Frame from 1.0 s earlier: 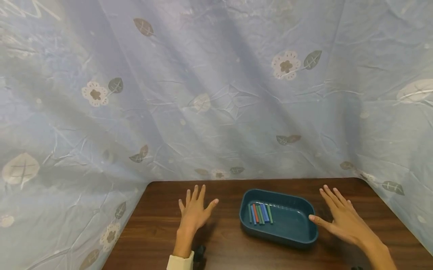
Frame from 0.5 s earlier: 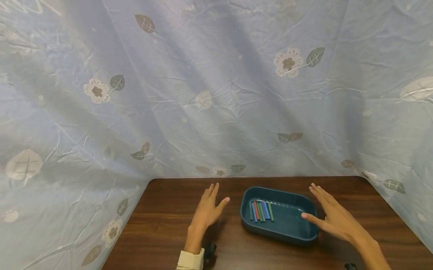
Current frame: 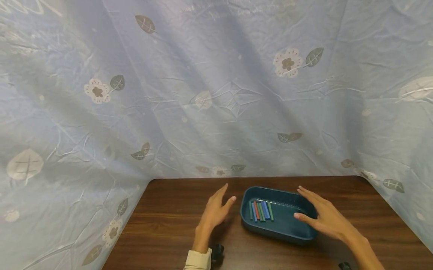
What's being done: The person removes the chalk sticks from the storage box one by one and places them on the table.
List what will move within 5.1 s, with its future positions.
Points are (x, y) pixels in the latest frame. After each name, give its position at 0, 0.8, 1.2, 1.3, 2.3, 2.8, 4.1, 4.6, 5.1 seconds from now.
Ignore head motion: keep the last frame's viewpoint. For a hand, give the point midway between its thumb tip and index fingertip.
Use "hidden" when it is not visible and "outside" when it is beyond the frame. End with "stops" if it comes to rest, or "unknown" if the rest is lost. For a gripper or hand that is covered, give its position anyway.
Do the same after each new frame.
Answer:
green chalk stick: (271, 211) (271, 211) (271, 211) (271, 211) (271, 211) (271, 209) (271, 206) (277, 200) (279, 204)
left hand: (230, 189) (237, 192) (240, 196) (241, 196) (244, 199) stops
right hand: (295, 200) (282, 203) (278, 203) (277, 203) (270, 205) (269, 205) (269, 204) (275, 199) (277, 203)

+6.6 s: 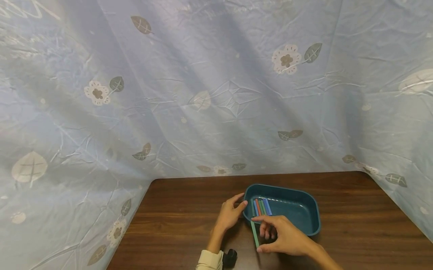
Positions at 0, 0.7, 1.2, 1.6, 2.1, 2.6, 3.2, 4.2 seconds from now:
green chalk stick: (255, 235) (250, 246) (252, 252) stops
right hand: (253, 232) (247, 242) (249, 247) (249, 249) (250, 246) (250, 237) (257, 215) (268, 198)

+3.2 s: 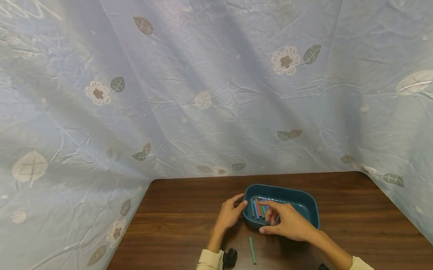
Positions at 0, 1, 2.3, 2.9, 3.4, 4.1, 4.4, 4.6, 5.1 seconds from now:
light blue chalk stick: (268, 208) (268, 208) (268, 208) (267, 205) (268, 205) (266, 199) (263, 202) (262, 208) (263, 216)
right hand: (258, 215) (268, 197) (265, 203) (264, 204) (266, 204) (264, 198) (262, 201) (260, 205) (259, 214)

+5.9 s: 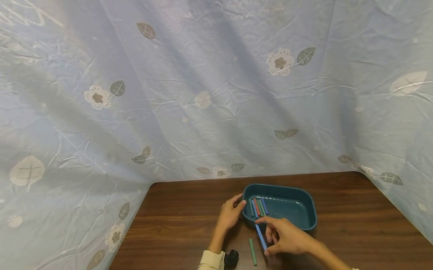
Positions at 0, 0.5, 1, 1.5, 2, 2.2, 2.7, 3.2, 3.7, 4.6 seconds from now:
light blue chalk stick: (261, 237) (261, 249) stops
right hand: (258, 235) (257, 245) (256, 249) (255, 250) (255, 249) (255, 250) (256, 244) (255, 233) (258, 217) (263, 200)

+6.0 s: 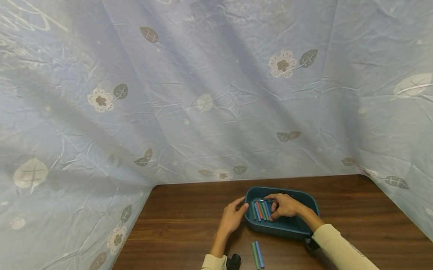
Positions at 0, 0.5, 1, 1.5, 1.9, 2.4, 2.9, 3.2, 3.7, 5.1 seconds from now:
dark blue chalk stick: (268, 209) (268, 209) (269, 208) (267, 207) (264, 210) (263, 211) (262, 217) (264, 224) (262, 241) (266, 252)
right hand: (266, 209) (266, 209) (266, 207) (265, 206) (262, 207) (261, 209) (260, 215) (261, 221) (259, 238) (264, 251)

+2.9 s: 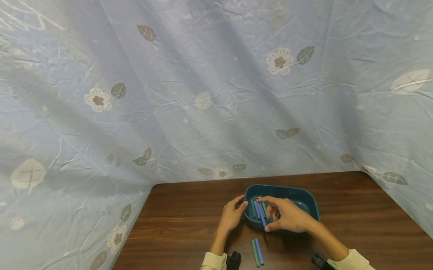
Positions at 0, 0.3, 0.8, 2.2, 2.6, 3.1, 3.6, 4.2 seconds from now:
dark blue chalk stick: (262, 215) (263, 222) (262, 239) (266, 249) (265, 250) (263, 251) stops
right hand: (259, 213) (260, 219) (259, 235) (264, 249) (263, 249) stops

